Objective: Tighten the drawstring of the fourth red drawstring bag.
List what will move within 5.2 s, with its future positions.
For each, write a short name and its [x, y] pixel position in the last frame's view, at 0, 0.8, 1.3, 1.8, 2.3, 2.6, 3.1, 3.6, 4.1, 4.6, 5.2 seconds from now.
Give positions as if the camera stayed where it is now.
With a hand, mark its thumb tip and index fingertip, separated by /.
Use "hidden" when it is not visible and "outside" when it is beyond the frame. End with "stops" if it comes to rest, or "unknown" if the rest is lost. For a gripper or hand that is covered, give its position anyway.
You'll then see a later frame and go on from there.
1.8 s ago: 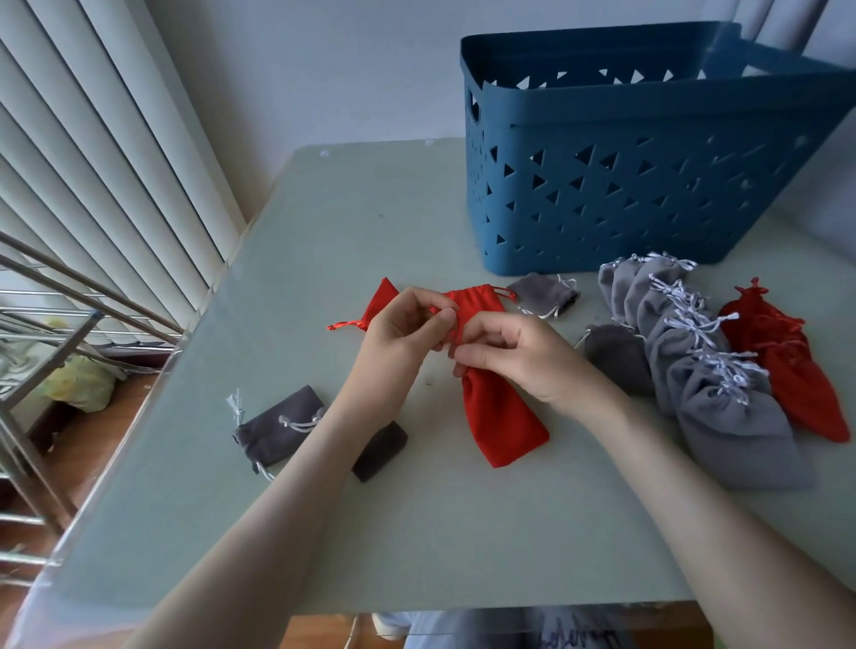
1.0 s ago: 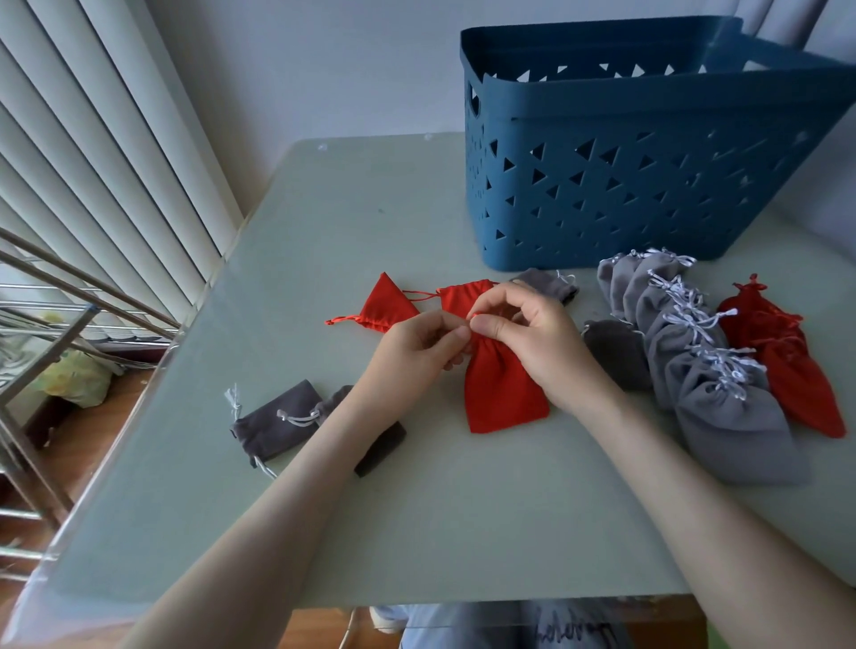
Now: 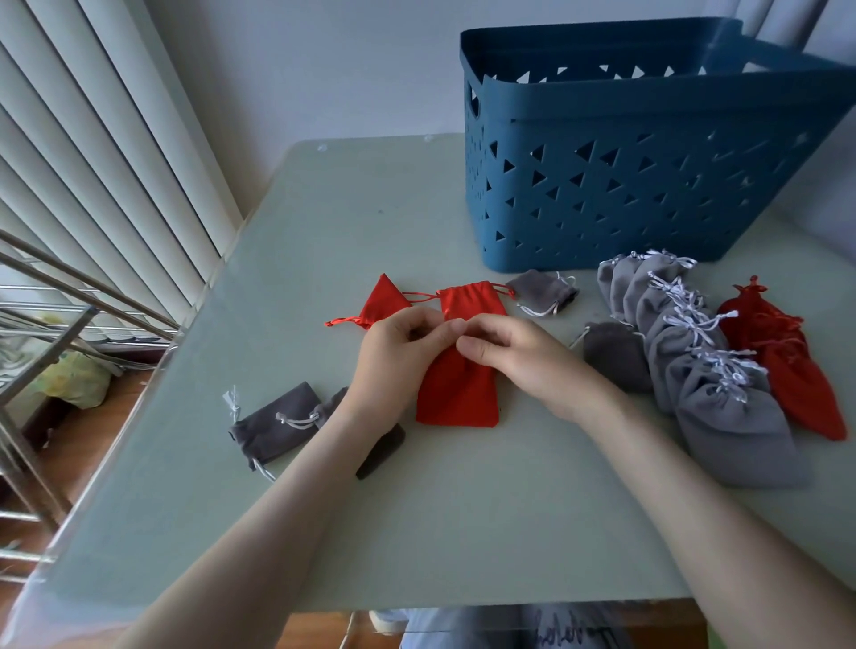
red drawstring bag: [457, 384] [465, 377] [484, 399] [487, 396] [482, 393] [482, 391] [477, 390] [480, 392] [475, 390] [474, 396] [484, 401]
left hand: [461, 317]/[453, 341] [445, 305]/[464, 315] [458, 322]/[481, 335] [454, 328]/[466, 345] [449, 331]/[459, 339] [471, 339]/[467, 336] [449, 322]/[457, 331] [456, 324]/[460, 334] [449, 327]/[453, 330] [450, 318]/[458, 329] [466, 321]/[473, 322]
right hand: [451, 344]/[439, 341] [465, 331]/[455, 346] [458, 330]/[480, 358] [464, 336]/[451, 341] [463, 336]/[449, 312] [466, 330]/[468, 326] [461, 330]/[464, 335] [464, 326]/[465, 339] [445, 331]/[452, 332] [451, 330]/[449, 338] [468, 323]/[460, 341]

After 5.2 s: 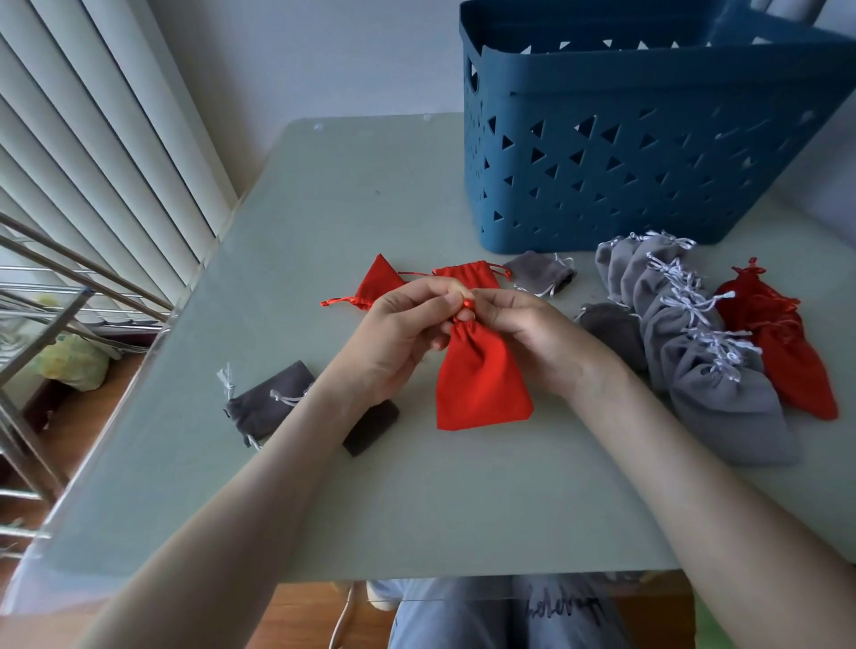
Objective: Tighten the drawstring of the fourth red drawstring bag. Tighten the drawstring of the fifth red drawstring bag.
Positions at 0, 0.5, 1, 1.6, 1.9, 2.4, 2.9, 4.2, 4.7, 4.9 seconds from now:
red drawstring bag: [479, 379] [456, 377] [471, 393] [470, 389] [463, 380] [445, 374] [451, 372] [474, 339] [788, 336] [844, 380]
stack of light gray drawstring bags: [691, 343] [691, 343] [691, 343] [691, 343] [691, 343] [691, 343] [691, 343] [691, 343] [710, 362] [689, 326]
left hand: [461, 299]/[469, 300] [454, 316]/[455, 321] [447, 328]/[441, 338] [436, 336]/[441, 333] [445, 313]/[441, 312] [439, 303]/[441, 301] [442, 298]/[440, 303] [440, 270]/[434, 274] [754, 377]/[715, 295] [743, 414]/[768, 350]
right hand: [464, 301]/[455, 320] [453, 314]/[449, 324] [449, 334]/[452, 333] [448, 331]/[448, 328] [452, 319]/[436, 307] [457, 310]/[443, 298] [459, 310]/[447, 302] [457, 294]/[453, 278] [783, 312]/[774, 277] [821, 350]/[799, 322]

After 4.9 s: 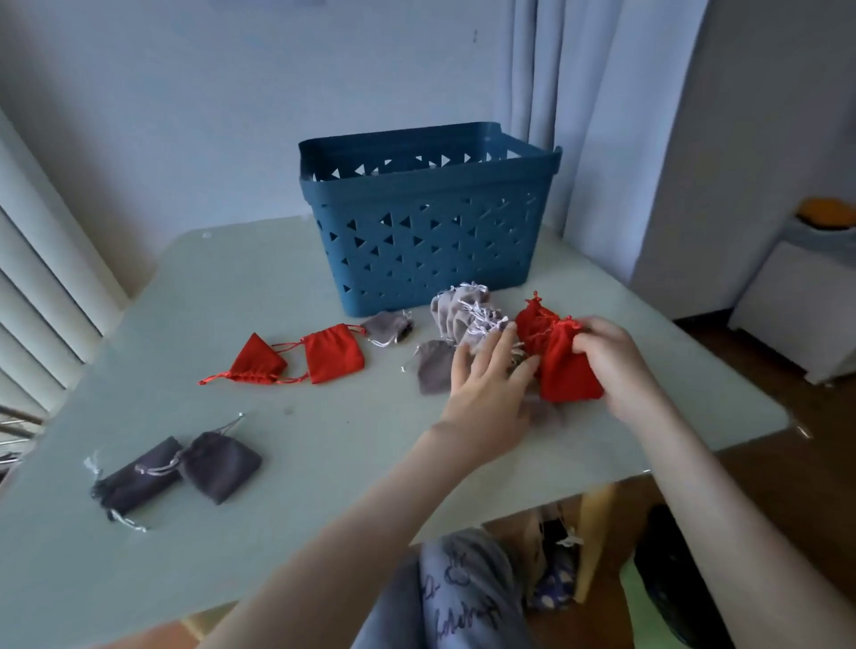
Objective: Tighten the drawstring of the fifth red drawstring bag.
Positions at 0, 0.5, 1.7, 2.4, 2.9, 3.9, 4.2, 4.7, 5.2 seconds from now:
red drawstring bag: [567, 363] [540, 341] [529, 363] stops
red drawstring bag: [333, 353] [333, 353] [328, 344] [334, 383] [369, 421] [370, 410] [363, 408] [341, 411] [348, 407]
stack of light gray drawstring bags: [488, 347] [483, 354] [460, 346] stops
left hand: [528, 401]/[534, 353] [480, 375]/[493, 330] [280, 334]/[311, 361] [260, 330]/[281, 342] [320, 379]/[330, 374] [315, 353]/[339, 374] [314, 352]/[323, 372] [289, 335]/[304, 343] [304, 359]/[298, 355]
right hand: [564, 346]/[549, 330] [536, 355]/[538, 313] [323, 330]/[310, 300] [356, 326]/[342, 333] [313, 348]/[316, 344] [324, 354]/[324, 361] [320, 334]/[325, 346] [314, 374]/[303, 367] [321, 364]/[314, 359]

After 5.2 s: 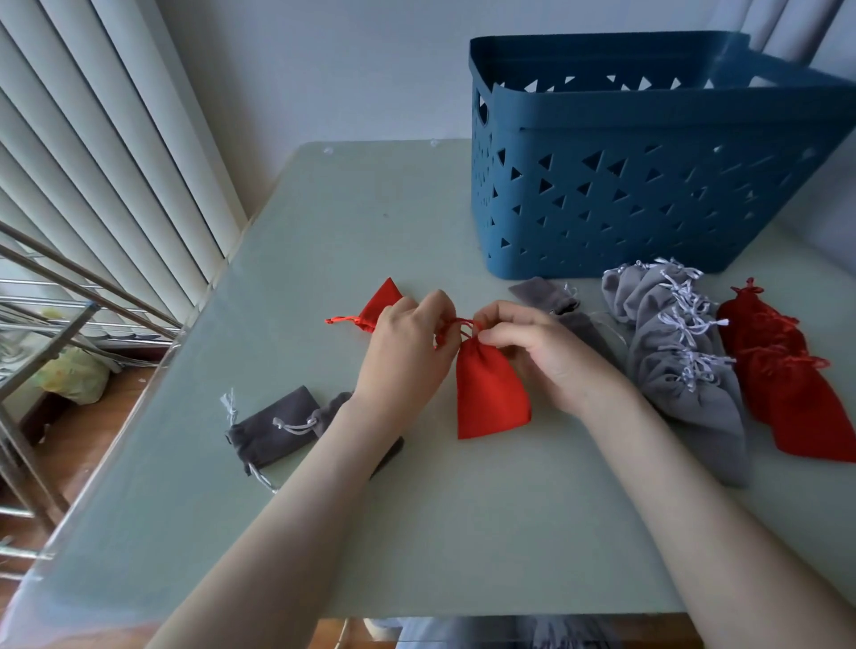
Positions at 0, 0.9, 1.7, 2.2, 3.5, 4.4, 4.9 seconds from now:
red drawstring bag: [490, 391] [469, 393] [493, 383] [486, 398] [482, 373] [459, 388] [469, 395]
left hand: [451, 325]/[445, 319] [438, 307]/[441, 321] [454, 307]/[444, 337] [459, 305]/[447, 332] [473, 308]/[487, 323] [450, 317]/[464, 325] [468, 323]/[480, 324]
right hand: [474, 338]/[473, 333] [473, 305]/[456, 325] [469, 317]/[448, 311] [454, 336]/[460, 338] [468, 311]/[477, 345] [467, 326]/[462, 328] [470, 328]/[471, 310]

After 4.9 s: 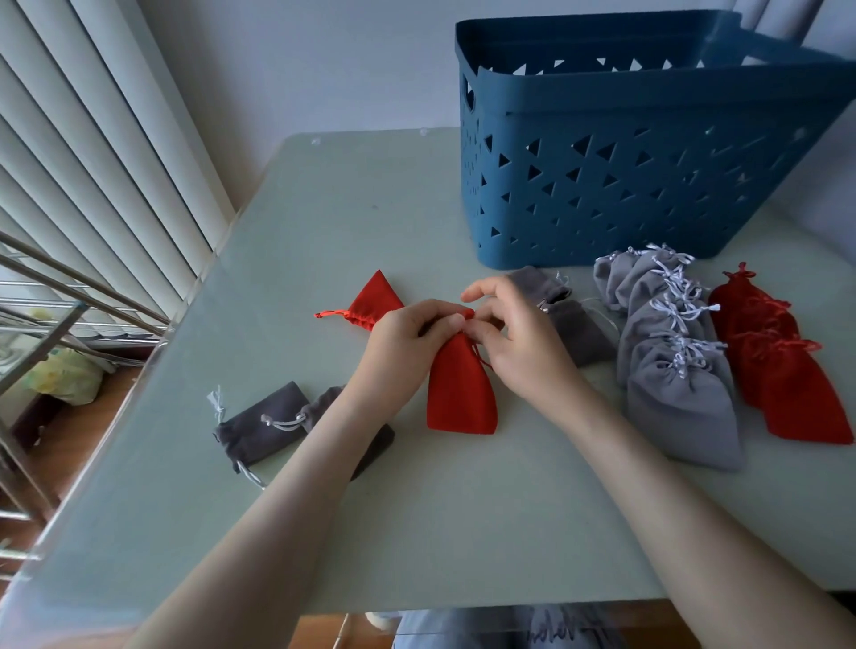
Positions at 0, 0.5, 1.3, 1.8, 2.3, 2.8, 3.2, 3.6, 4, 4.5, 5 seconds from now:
red drawstring bag: [460, 387] [471, 384] [456, 387] [460, 379] [489, 380] [479, 394] [470, 391] [475, 385] [479, 376] [460, 363] [471, 350]
left hand: [457, 314]/[470, 315] [450, 302]/[460, 324] [459, 310]/[466, 329] [450, 297]/[464, 309] [465, 305]/[477, 308] [454, 325]/[457, 332] [442, 330]/[445, 328] [449, 318]/[447, 318] [445, 304]/[444, 310] [440, 291]/[436, 296] [439, 296]/[438, 307]
right hand: [460, 319]/[461, 300] [462, 308]/[458, 308] [464, 303]/[468, 311] [458, 317]/[455, 324] [477, 304]/[467, 318] [463, 327]/[463, 329] [460, 332]/[456, 336] [461, 319]/[443, 317] [461, 308]/[457, 312] [462, 296]/[454, 307] [474, 287]/[464, 300]

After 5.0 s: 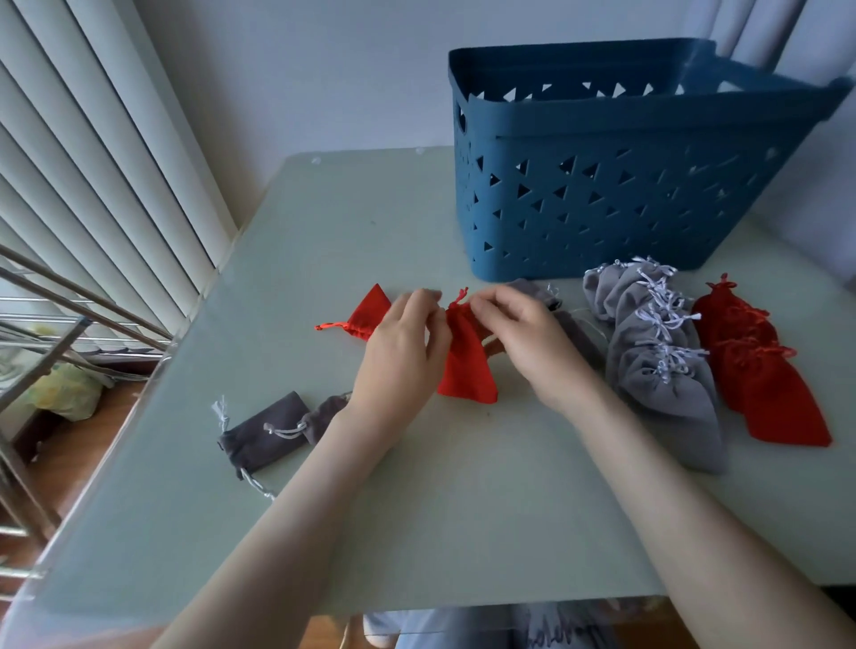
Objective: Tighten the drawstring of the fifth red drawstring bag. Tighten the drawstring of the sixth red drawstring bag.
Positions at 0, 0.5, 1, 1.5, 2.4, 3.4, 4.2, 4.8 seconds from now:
red drawstring bag: [467, 359] [654, 384] [779, 422] [791, 436] stops
red drawstring bag: [369, 312] [369, 312] [369, 312] [369, 312] [439, 343] [445, 339] [452, 339] [461, 341]
left hand: [435, 307]/[434, 318] [642, 291]/[633, 332] [773, 392]/[744, 388] [530, 320]/[519, 331] [413, 295]/[411, 334] [381, 274]/[400, 295] [435, 297]/[450, 322] [430, 299]/[435, 328]
right hand: [468, 298]/[459, 311] [641, 344]/[625, 315] [801, 407]/[798, 347] [591, 334]/[572, 293] [452, 300]/[438, 305] [499, 281]/[482, 287] [439, 294]/[437, 297] [434, 298]/[441, 278]

